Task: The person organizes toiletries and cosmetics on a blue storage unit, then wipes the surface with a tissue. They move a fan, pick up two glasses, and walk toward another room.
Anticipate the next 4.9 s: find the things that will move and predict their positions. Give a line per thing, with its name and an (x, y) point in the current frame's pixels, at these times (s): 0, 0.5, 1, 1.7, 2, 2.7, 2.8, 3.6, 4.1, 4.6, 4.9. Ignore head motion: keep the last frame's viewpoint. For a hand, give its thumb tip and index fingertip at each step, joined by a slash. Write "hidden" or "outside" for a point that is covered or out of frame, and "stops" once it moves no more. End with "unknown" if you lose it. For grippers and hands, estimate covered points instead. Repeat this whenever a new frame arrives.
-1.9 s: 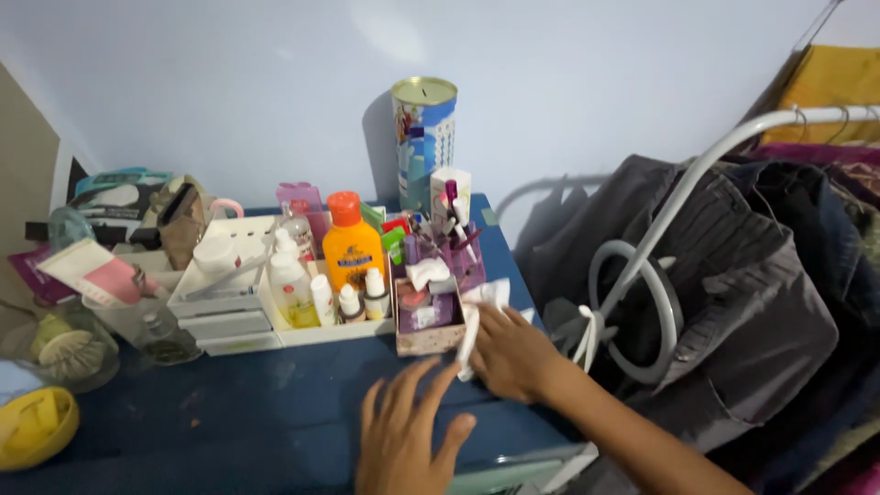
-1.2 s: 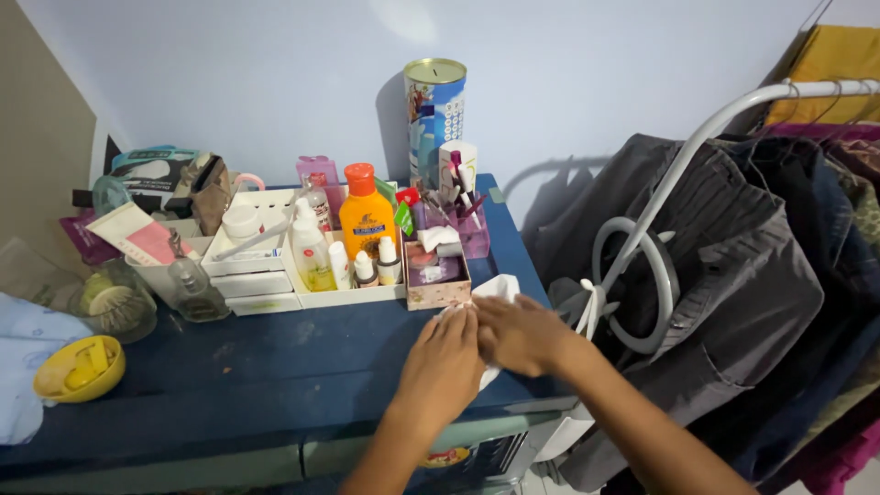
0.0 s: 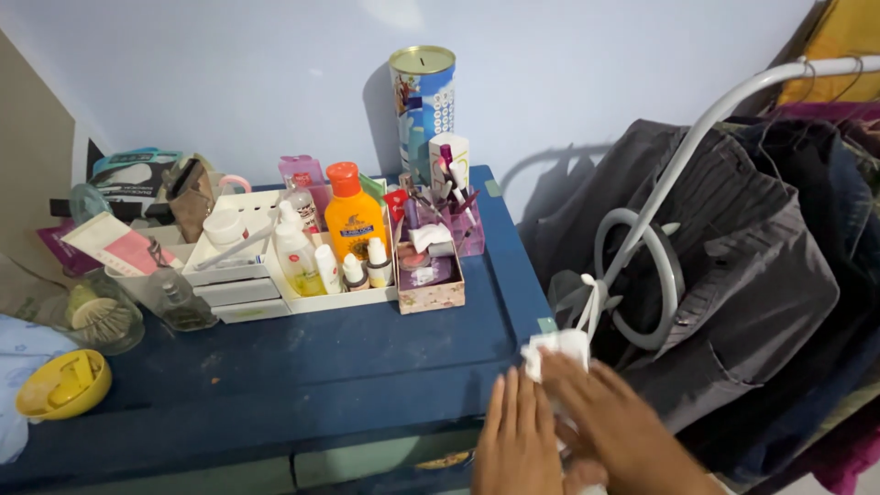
crumpled white tissue: (555, 352) (466, 377) (468, 351) (375, 319) (318, 316) (463, 316) (454, 312) (347, 341) (218, 332) (377, 318) (313, 326)
left hand: (586, 440)/(537, 380) (454, 456)/(444, 421) (492, 451)/(434, 368) (380, 365)/(351, 339) (341, 358)/(307, 331) (470, 370)/(427, 329) (454, 362)/(417, 324) (359, 404)/(316, 373) (235, 365)/(213, 347) (370, 354)/(361, 332) (306, 363)/(293, 340)
right hand: (551, 428)/(544, 367) (440, 462)/(449, 392) (464, 427)/(450, 364) (353, 378)/(359, 329) (320, 358)/(323, 320) (446, 361)/(437, 325) (441, 359)/(428, 327) (344, 409)/(324, 363) (238, 369)/(217, 349) (379, 368)/(361, 340) (314, 372)/(310, 354)

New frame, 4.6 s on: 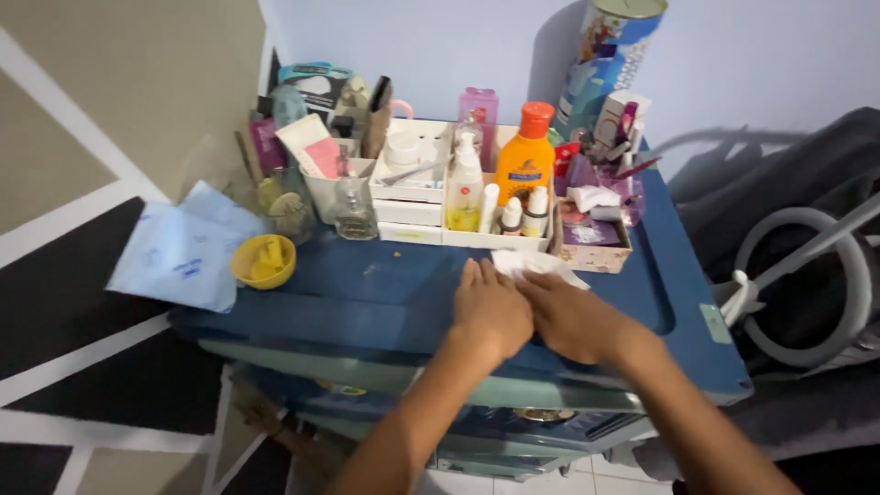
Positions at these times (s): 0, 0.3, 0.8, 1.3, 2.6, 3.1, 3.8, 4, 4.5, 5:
crumpled white tissue: (531, 267) (471, 262) (330, 242) (364, 281) (295, 297) (524, 314) (315, 255) (314, 260) (387, 321) (146, 326)
left hand: (516, 299)/(501, 277) (459, 294)/(440, 271) (281, 225)/(306, 233) (400, 300)/(381, 292) (278, 360)/(264, 313) (510, 374)/(490, 323) (353, 312)/(316, 286) (354, 323)/(318, 290) (399, 395)/(351, 342) (214, 370)/(160, 337)
right hand: (530, 314)/(507, 284) (470, 304)/(460, 287) (339, 286)/(325, 266) (384, 320)/(359, 315) (308, 357)/(278, 309) (516, 382)/(510, 334) (332, 285)/(305, 262) (327, 289)/(296, 270) (411, 362)/(389, 329) (177, 362)/(160, 343)

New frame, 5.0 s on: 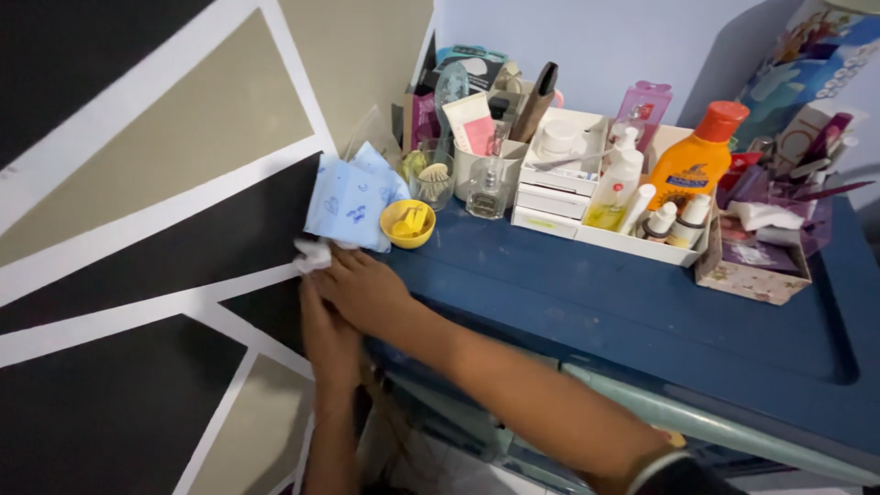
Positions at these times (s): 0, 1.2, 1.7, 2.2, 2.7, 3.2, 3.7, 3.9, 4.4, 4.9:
crumpled white tissue: (314, 254) (708, 310) (689, 324) outside outside hidden hidden hidden hidden hidden
left hand: (355, 305)/(321, 267) (714, 397)/(704, 338) (639, 384)/(657, 319) outside outside unknown
right hand: (331, 290)/(321, 271) (750, 368)/(719, 327) (763, 360)/(713, 339) outside outside unknown

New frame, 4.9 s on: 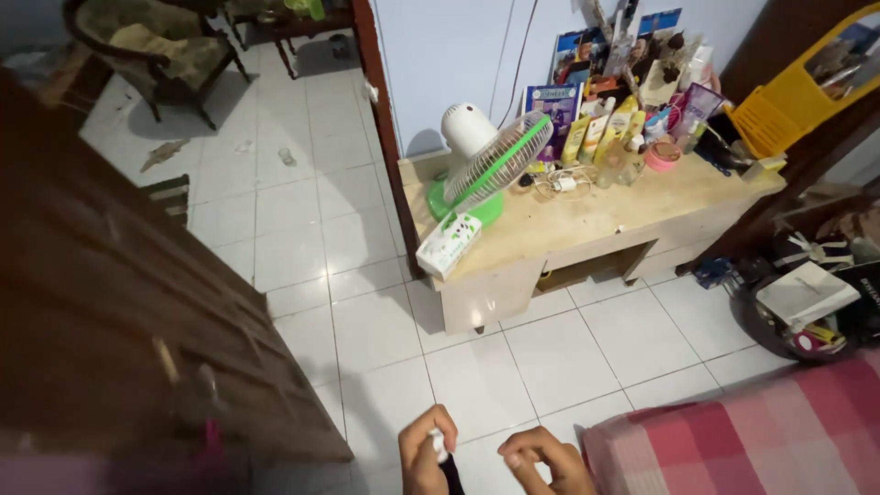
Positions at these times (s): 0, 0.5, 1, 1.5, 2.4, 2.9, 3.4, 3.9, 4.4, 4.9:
crumpled white tissue: (439, 444) (411, 303) (428, 276) (496, 253) (630, 208) (626, 198) hidden hidden hidden hidden
white and green tissue pack: (448, 243) (448, 243) (440, 266) (493, 280) (697, 201) (687, 186) (680, 197) stops
clear drinking glass: (606, 168) (606, 168) (606, 168) (606, 168) (606, 168) (606, 168) (606, 168) (607, 175) (600, 188) (564, 205)
left hand: (440, 450)/(447, 452) (416, 302)/(416, 296) (428, 271)/(421, 283) unknown
right hand: (510, 462)/(507, 457) (514, 319)/(508, 312) (490, 244)/(492, 240) (518, 273)/(528, 267) (735, 177)/(745, 190) (721, 165)/(732, 175) (700, 184)/(704, 192) (725, 159)/(744, 155) (706, 162)/(714, 158) (627, 177)/(622, 190)

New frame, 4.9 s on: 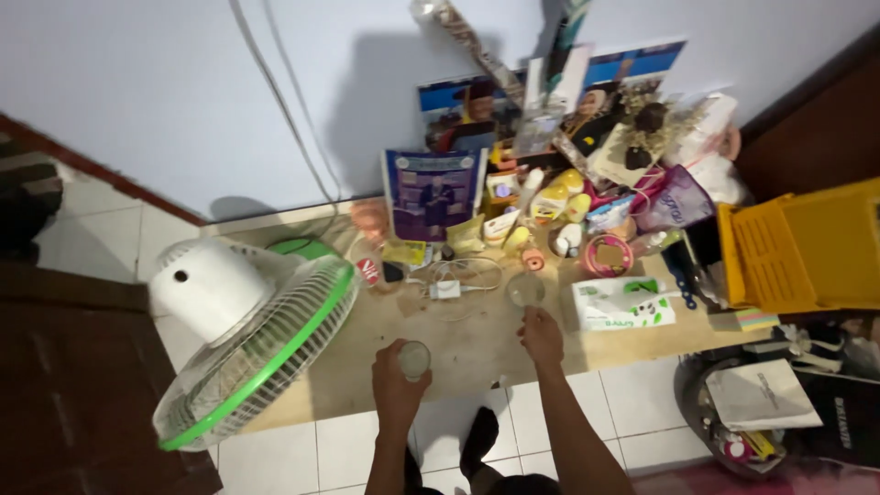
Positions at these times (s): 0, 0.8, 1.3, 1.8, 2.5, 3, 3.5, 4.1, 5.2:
white and green tissue pack: (623, 302) (623, 302) (560, 312) (547, 287) (543, 281) (543, 281) (543, 281) (543, 281) hidden
clear drinking glass: (413, 359) (380, 365) (380, 366) (380, 366) (380, 365) (363, 417) outside outside outside
clear glass mug with handle: (525, 290) (428, 350) (428, 350) (428, 350) (427, 348) (425, 376) outside outside outside
left hand: (427, 377)/(405, 342) (400, 378)/(366, 346) (525, 340)/(496, 321) (518, 315)/(497, 287) (398, 384)/(361, 344) (395, 434)/(351, 400) outside outside outside
right hand: (530, 310)/(521, 321) (695, 324)/(702, 317) (578, 317)/(602, 312) (572, 288)/(590, 289) (435, 368)/(447, 342) (450, 379)/(442, 357) outside/(295, 485) outside outside

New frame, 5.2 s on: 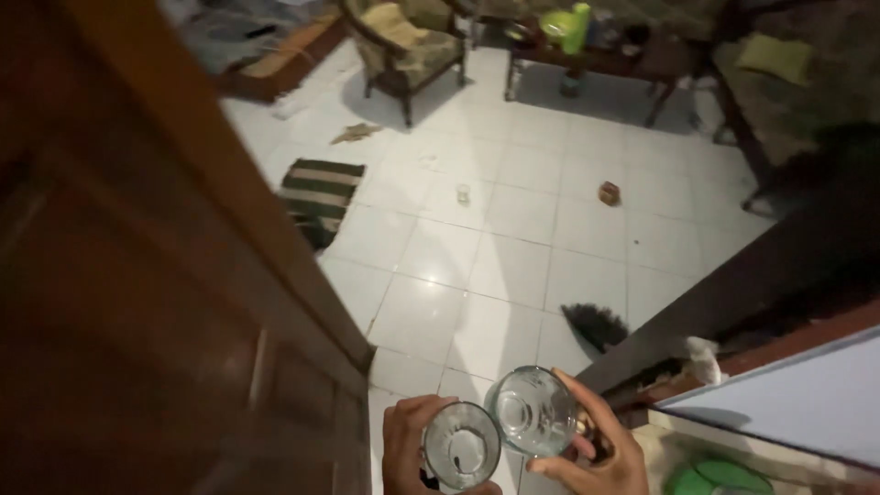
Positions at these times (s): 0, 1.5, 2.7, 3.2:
clear drinking glass: (461, 444) (392, 49) outside outside
clear glass mug with handle: (533, 410) (434, 53) outside outside
left hand: (508, 487)/(457, 407) (409, 47)/(386, 35) outside outside
right hand: (526, 470)/(560, 378) (429, 65)/(444, 36) outside outside

